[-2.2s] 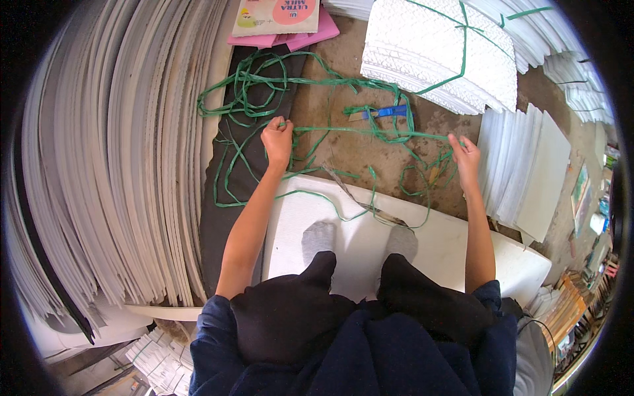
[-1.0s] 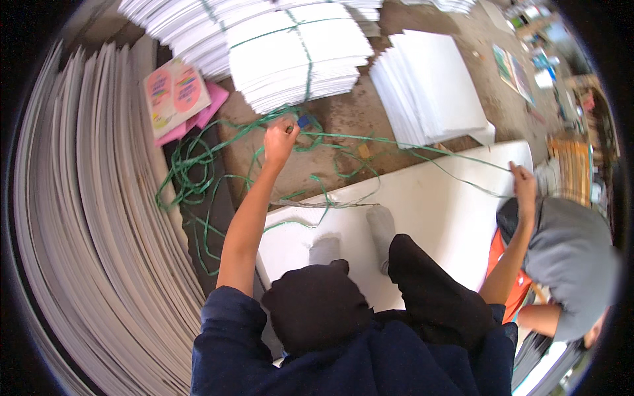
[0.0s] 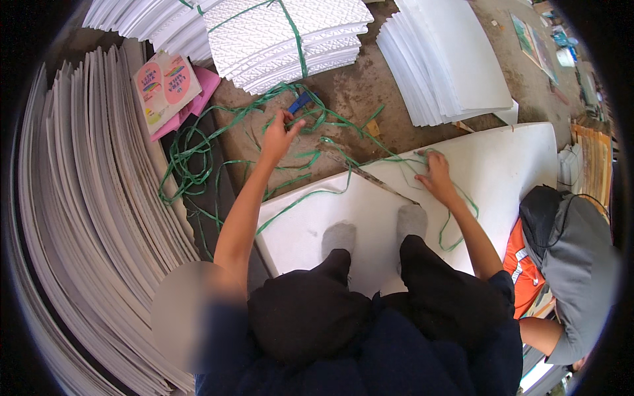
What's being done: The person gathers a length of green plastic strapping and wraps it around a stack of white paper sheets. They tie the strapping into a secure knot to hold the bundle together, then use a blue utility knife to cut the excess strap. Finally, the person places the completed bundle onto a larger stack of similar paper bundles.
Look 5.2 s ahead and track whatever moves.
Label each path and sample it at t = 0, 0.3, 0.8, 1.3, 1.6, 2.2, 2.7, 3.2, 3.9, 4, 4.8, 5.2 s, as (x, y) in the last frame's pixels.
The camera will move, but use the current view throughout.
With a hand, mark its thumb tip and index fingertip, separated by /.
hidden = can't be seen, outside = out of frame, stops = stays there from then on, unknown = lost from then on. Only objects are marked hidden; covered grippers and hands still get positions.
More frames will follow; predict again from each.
green plastic strapping: (322, 111) (344, 128) (274, 146) (272, 121) (278, 122) (259, 130) stops
tied bundle of embossed white sheets: (287, 38) (287, 38) (287, 38) (287, 38) (287, 38) (282, 22) (290, 29) (290, 18) hidden hidden outside outside
left hand: (301, 120)/(292, 117) (338, 129)/(333, 114) (225, 144)/(220, 147) (147, 140)/(152, 144) (201, 131)/(195, 126) (259, 21)/(249, 10) (264, 17)/(253, 16) outside unknown
right hand: (420, 171)/(425, 156) (424, 172)/(423, 165) (409, 147)/(409, 142) (541, 156)/(546, 147) (499, 154)/(499, 149) (288, 13)/outside (290, 22)/(284, 6) outside unknown

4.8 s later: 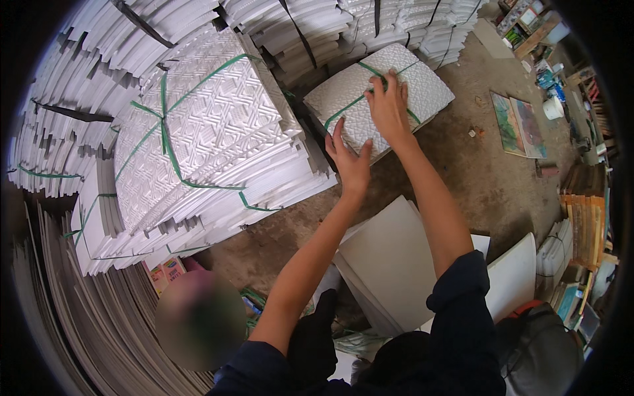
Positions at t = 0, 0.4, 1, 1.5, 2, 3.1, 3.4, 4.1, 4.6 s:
green plastic strapping: (253, 299) (253, 299) (253, 299) (253, 299) (256, 308) (254, 314) (263, 317) (279, 300) (278, 312)
blue utility knife: (250, 307) (250, 307) (250, 307) (250, 307) (250, 307) (251, 317) (223, 316) (224, 335) (224, 335)
left hand: (372, 142)/(341, 121) (363, 177)/(332, 146) (276, 309)/(246, 290) (283, 316)/(276, 304) (295, 315)/(291, 310) (276, 311)/(272, 304) (244, 309)/(237, 305) (259, 310)/(264, 310) (264, 315)/(261, 310)
right hand: (367, 93)/(375, 81) (371, 143)/(367, 129) (309, 293)/(303, 284) (324, 301)/(321, 296) (327, 303)/(321, 297) (356, 307)/(366, 308) (344, 308)/(353, 309) (353, 314)/(363, 316) (353, 310)/(360, 296)

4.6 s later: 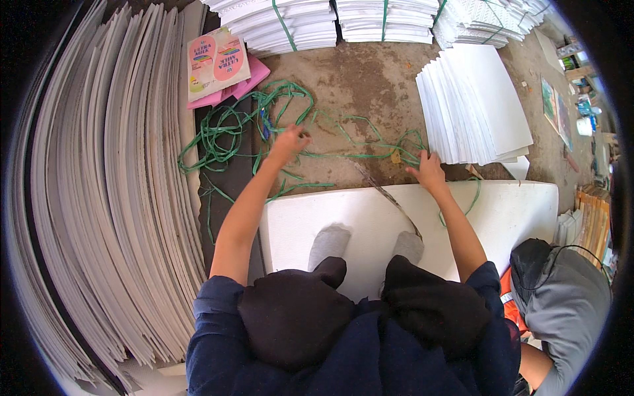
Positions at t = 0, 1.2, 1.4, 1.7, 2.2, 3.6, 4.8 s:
green plastic strapping: (317, 154) (322, 136) (311, 141) (274, 42) (319, 133) (282, 95) (302, 128)
left hand: (309, 138)/(305, 136) (251, 98)/(251, 107) (230, 84)/(238, 89) (91, 60)/(106, 55) (315, 109)/(320, 106) (133, 116)/(129, 121) (348, 138)/(341, 135)
right hand: (410, 168)/(422, 153) (568, 168)/(564, 164) (522, 133)/(517, 143) (504, 114)/(502, 128) (473, 132)/(473, 131) (462, 117)/(458, 122) (494, 221)/(515, 199)

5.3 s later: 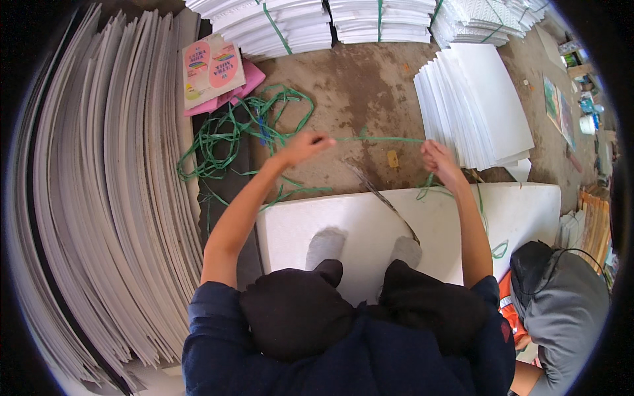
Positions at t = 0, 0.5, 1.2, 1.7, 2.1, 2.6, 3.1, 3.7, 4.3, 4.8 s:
green plastic strapping: (342, 140) (339, 122) (309, 107) (309, 107) (309, 107) (309, 107) (309, 107) (309, 107) (246, 118) (251, 119)
stack of plain white sheets: (474, 106) (474, 106) (474, 106) (480, 110) (467, 110) (471, 111) (423, 84) (352, 104) stops
left hand: (333, 142)/(326, 147) (319, 125)/(312, 122) (432, 83)/(407, 78) (437, 104)/(416, 103) (413, 119)/(426, 128) (418, 120)/(434, 130) (366, 113)/(364, 113) (320, 132)/(314, 118) (304, 125)/(304, 119) (297, 131)/(296, 130)
right hand: (427, 144)/(425, 156) (417, 143)/(421, 144) (532, 107)/(516, 106) (521, 123)/(504, 121) (504, 119)/(486, 116) (506, 123)/(486, 120) (477, 118)/(446, 109) (400, 131)/(388, 131) (404, 133)/(409, 132) (396, 155)/(406, 152)

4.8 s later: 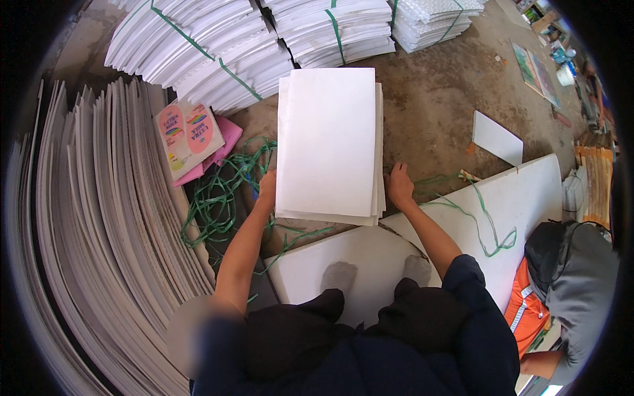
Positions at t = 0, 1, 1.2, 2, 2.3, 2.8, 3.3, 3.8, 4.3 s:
green plastic strapping: (236, 186) (185, 221) (197, 216) (162, 250) (189, 244) (232, 222) (216, 226) (238, 174) (279, 153)
left hand: (284, 176)/(283, 175) (265, 148)/(273, 149) (289, 139)/(293, 137) (286, 115)/(289, 120) (312, 125)/(309, 119) (319, 117)/(316, 124) (315, 117)/(324, 130) (271, 165)/(273, 182) (325, 240)/(329, 253)
right hand: (386, 176)/(395, 170) (406, 120)/(412, 138) (411, 110)/(408, 123) (376, 84)/(376, 105) (327, 108)/(330, 117) (328, 111)/(318, 118) (329, 121)/(326, 125) (401, 47)/(404, 52) (336, 82)/(342, 88)

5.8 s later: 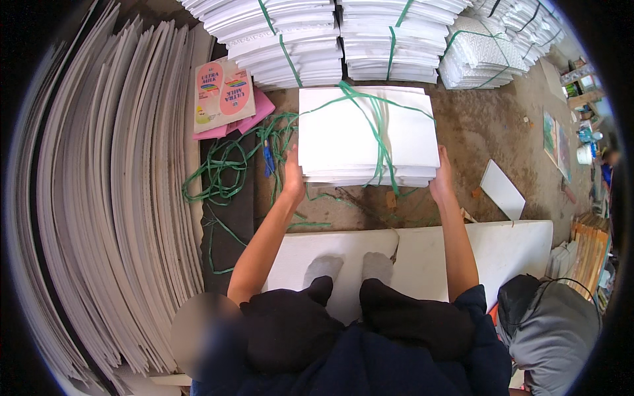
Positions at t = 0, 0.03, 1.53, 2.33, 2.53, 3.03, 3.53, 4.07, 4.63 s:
green plastic strapping: (376, 134) (376, 134) (386, 119) (377, 131) (372, 133) (376, 131) (377, 135) (375, 138) (373, 155)
stack of plain white sheets: (368, 134) (368, 133) (370, 133) (370, 133) (370, 133) (370, 133) (370, 133) (368, 136) (365, 150)
left hand: (294, 146)/(307, 143) (295, 146)/(307, 142) (257, 146)/(238, 146) (318, 110)/(307, 120) (306, 117)/(298, 124) (291, 105)/(276, 121) (285, 135)/(275, 150) (284, 126)/(274, 142) (305, 162)/(311, 166)
right hand: (442, 144)/(432, 143) (440, 144)/(431, 144) (487, 170)/(495, 170) (432, 144)/(432, 146) (450, 139)/(452, 138) (453, 113)/(457, 111) (448, 136)/(450, 134) (451, 144)/(452, 140) (420, 160)/(415, 158)

